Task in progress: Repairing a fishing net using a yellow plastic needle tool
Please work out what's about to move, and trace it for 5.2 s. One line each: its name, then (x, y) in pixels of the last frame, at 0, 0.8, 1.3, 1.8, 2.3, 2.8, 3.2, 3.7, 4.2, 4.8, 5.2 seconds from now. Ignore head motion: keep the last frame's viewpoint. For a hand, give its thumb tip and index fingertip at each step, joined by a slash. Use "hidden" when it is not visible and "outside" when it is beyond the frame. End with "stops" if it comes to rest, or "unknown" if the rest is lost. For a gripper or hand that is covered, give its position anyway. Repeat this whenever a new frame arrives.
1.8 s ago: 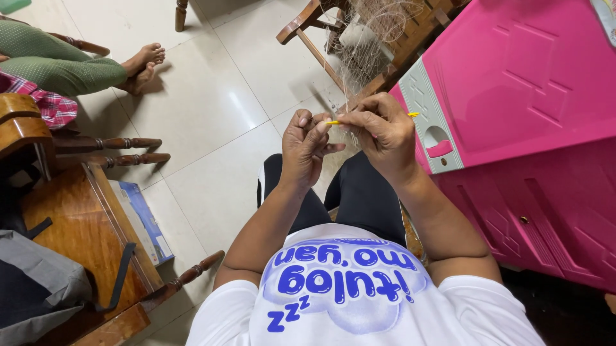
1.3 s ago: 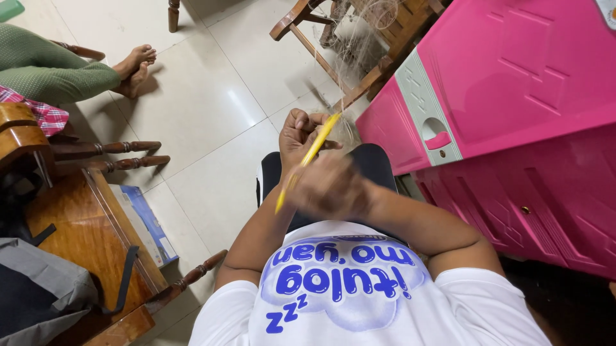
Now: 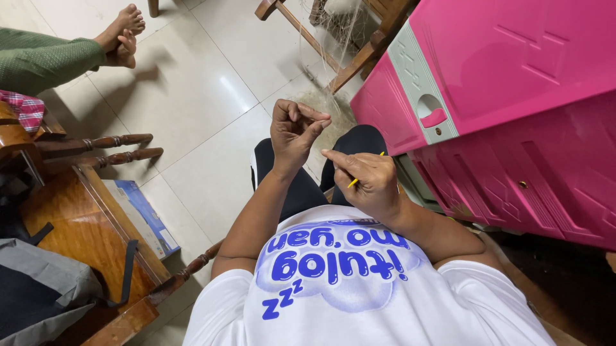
yellow plastic netting needle: (360, 175) (329, 133) (323, 130) (327, 126) (328, 112) (369, 54) (374, 90) (390, 115) (379, 98) (360, 103) (334, 133)
translucent nylon fishing net: (332, 46) (334, 44) (339, 49) (342, 48) (342, 43) (332, 45) (337, 39) (339, 41) (343, 38) (346, 34) (345, 32)
left hand: (327, 119)/(297, 119) (315, 127)/(291, 139) (299, 112)/(323, 124) (302, 113)/(314, 138) (317, 119)/(310, 140) (310, 118)/(307, 137) (330, 114)/(296, 133) (327, 106)/(301, 90) (308, 98)/(308, 95) (313, 104)/(314, 101) (323, 113)/(321, 107)
right hand: (339, 161)/(322, 150) (332, 139)/(327, 127) (328, 134)/(327, 125) (323, 122)/(322, 110) (327, 111)/(331, 103) (384, 32)/(396, 20) (383, 74)/(396, 55) (390, 114)/(398, 110) (347, 100)/(343, 100) (335, 105)/(340, 100) (343, 150)/(332, 153)

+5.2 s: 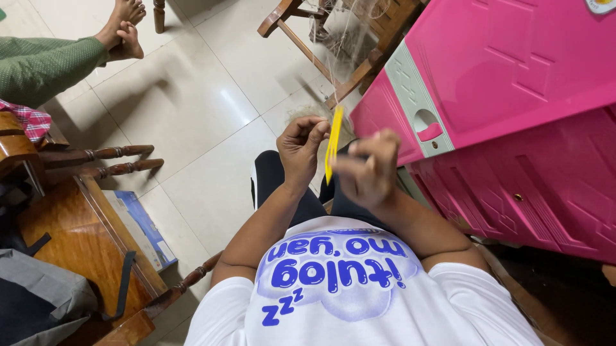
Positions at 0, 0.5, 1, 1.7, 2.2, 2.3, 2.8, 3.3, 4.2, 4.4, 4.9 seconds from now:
yellow plastic netting needle: (334, 144) (377, 153) (372, 174) (521, 157) (535, 125) (533, 113) (483, 98) (343, 118) (315, 155) (325, 115) (335, 130)
translucent nylon fishing net: (345, 50) (343, 57) (348, 53) (357, 43) (386, 43) (385, 45) (378, 46) (369, 43) (342, 29) (342, 34) (349, 34)
left hand: (323, 125)/(321, 119) (319, 120)/(319, 117) (347, 137)/(346, 128) (394, 135)/(397, 131) (426, 154)/(437, 143) (429, 155)/(440, 142) (424, 157)/(436, 144) (371, 137)/(370, 126) (290, 115)/(293, 116) (291, 116)/(294, 115) (304, 120)/(305, 117)
right hand: (342, 160)/(332, 163) (384, 154)/(375, 146) (349, 167)/(346, 163) (517, 158)/(507, 136) (503, 108)/(478, 111) (501, 97)/(484, 105) (469, 88)/(463, 114) (306, 140)/(302, 135) (293, 166)/(293, 166) (331, 116)/(326, 111) (340, 128)/(337, 126)

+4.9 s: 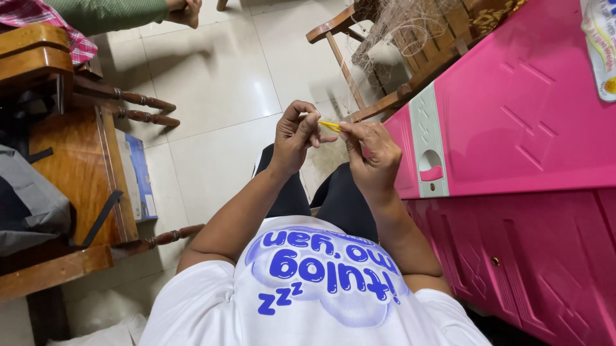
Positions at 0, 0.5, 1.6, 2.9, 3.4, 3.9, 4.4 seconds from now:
yellow plastic netting needle: (337, 129) (326, 180) (300, 155) (314, 168) (312, 166) (322, 168) (340, 162)
translucent nylon fishing net: (377, 53) (389, 59) (382, 51) (382, 54) (384, 47) (395, 41) (393, 47)
left hand: (314, 116)/(316, 114) (333, 124)/(333, 121) (317, 118)/(316, 109) (314, 113)/(317, 97) (327, 118)/(321, 106) (337, 124)/(337, 106) (336, 132)/(344, 107)
right hand: (341, 129)/(339, 125) (311, 204)/(312, 206) (278, 163)/(286, 119) (282, 177)/(291, 135) (280, 174)/(289, 131) (291, 175)/(296, 138) (318, 163)/(316, 138)

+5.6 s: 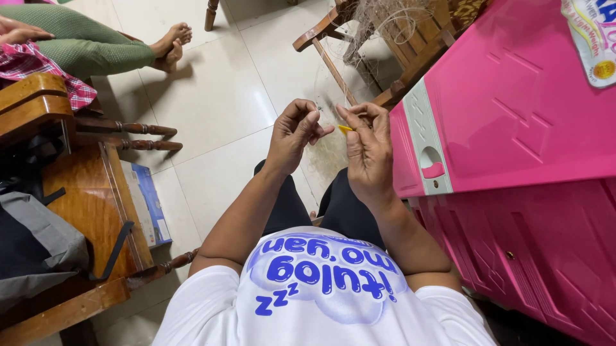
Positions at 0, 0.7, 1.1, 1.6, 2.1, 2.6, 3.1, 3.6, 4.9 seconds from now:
yellow plastic netting needle: (347, 130) (352, 133) (351, 132) (338, 132) (277, 199) (284, 194) (320, 178) (369, 133) (271, 158)
left hand: (316, 113)/(317, 113) (316, 116)/(318, 114) (316, 116)/(319, 114) (321, 126)/(324, 120) (321, 123)/(326, 127) (314, 125)/(317, 122) (317, 127)/(317, 130) (311, 123)/(311, 125) (331, 132)/(328, 120)
right hand: (354, 130)/(339, 106) (340, 124)/(346, 120) (338, 124)/(347, 119) (317, 126)/(315, 112) (256, 226)/(248, 221) (258, 208)/(253, 210) (293, 185)/(282, 187) (345, 124)/(342, 121) (249, 168)/(240, 169)

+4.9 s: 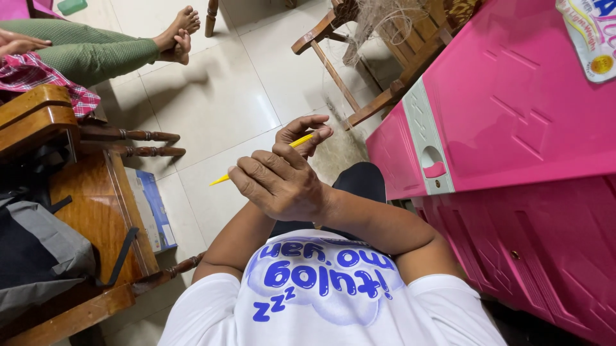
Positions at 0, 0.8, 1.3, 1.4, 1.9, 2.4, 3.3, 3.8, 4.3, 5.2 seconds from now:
yellow plastic netting needle: (264, 160) (344, 114) (324, 126) (325, 127) (325, 129) (326, 127) (337, 138) (339, 136) stops
left hand: (328, 132)/(324, 120) (272, 115)/(279, 95) (295, 120)/(297, 104) (298, 120)/(309, 111) (309, 119)/(309, 113) (294, 114)/(295, 110) (285, 109)/(285, 108) (286, 111)/(287, 109) (288, 113)/(292, 112) (293, 128)/(292, 124)
right hand: (241, 170)/(233, 171) (348, 117)/(347, 115) (327, 126)/(323, 127) (328, 129)/(324, 128) (325, 130)/(326, 128) (329, 128)/(329, 126) (333, 132)/(334, 132) (335, 131)/(336, 132) stops

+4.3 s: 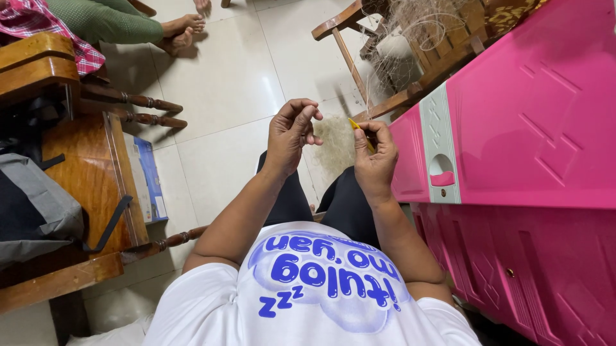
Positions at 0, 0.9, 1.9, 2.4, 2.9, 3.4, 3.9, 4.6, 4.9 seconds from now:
yellow plastic netting needle: (363, 136) (363, 137) (365, 141) (371, 142) (378, 140) (379, 136) stops
left hand: (311, 107)/(315, 105) (312, 123)/(312, 118) (325, 121)/(327, 109) (328, 109)/(332, 109) (315, 99)/(318, 103) (311, 108)/(319, 111) (315, 115)/(321, 117) (314, 114)/(323, 118) (317, 117)/(328, 115)
right hand: (359, 129)/(359, 128) (360, 128)/(359, 129) (363, 134)/(362, 134) (369, 135)/(368, 136) (375, 134)/(374, 134) (375, 128)/(375, 128) stops

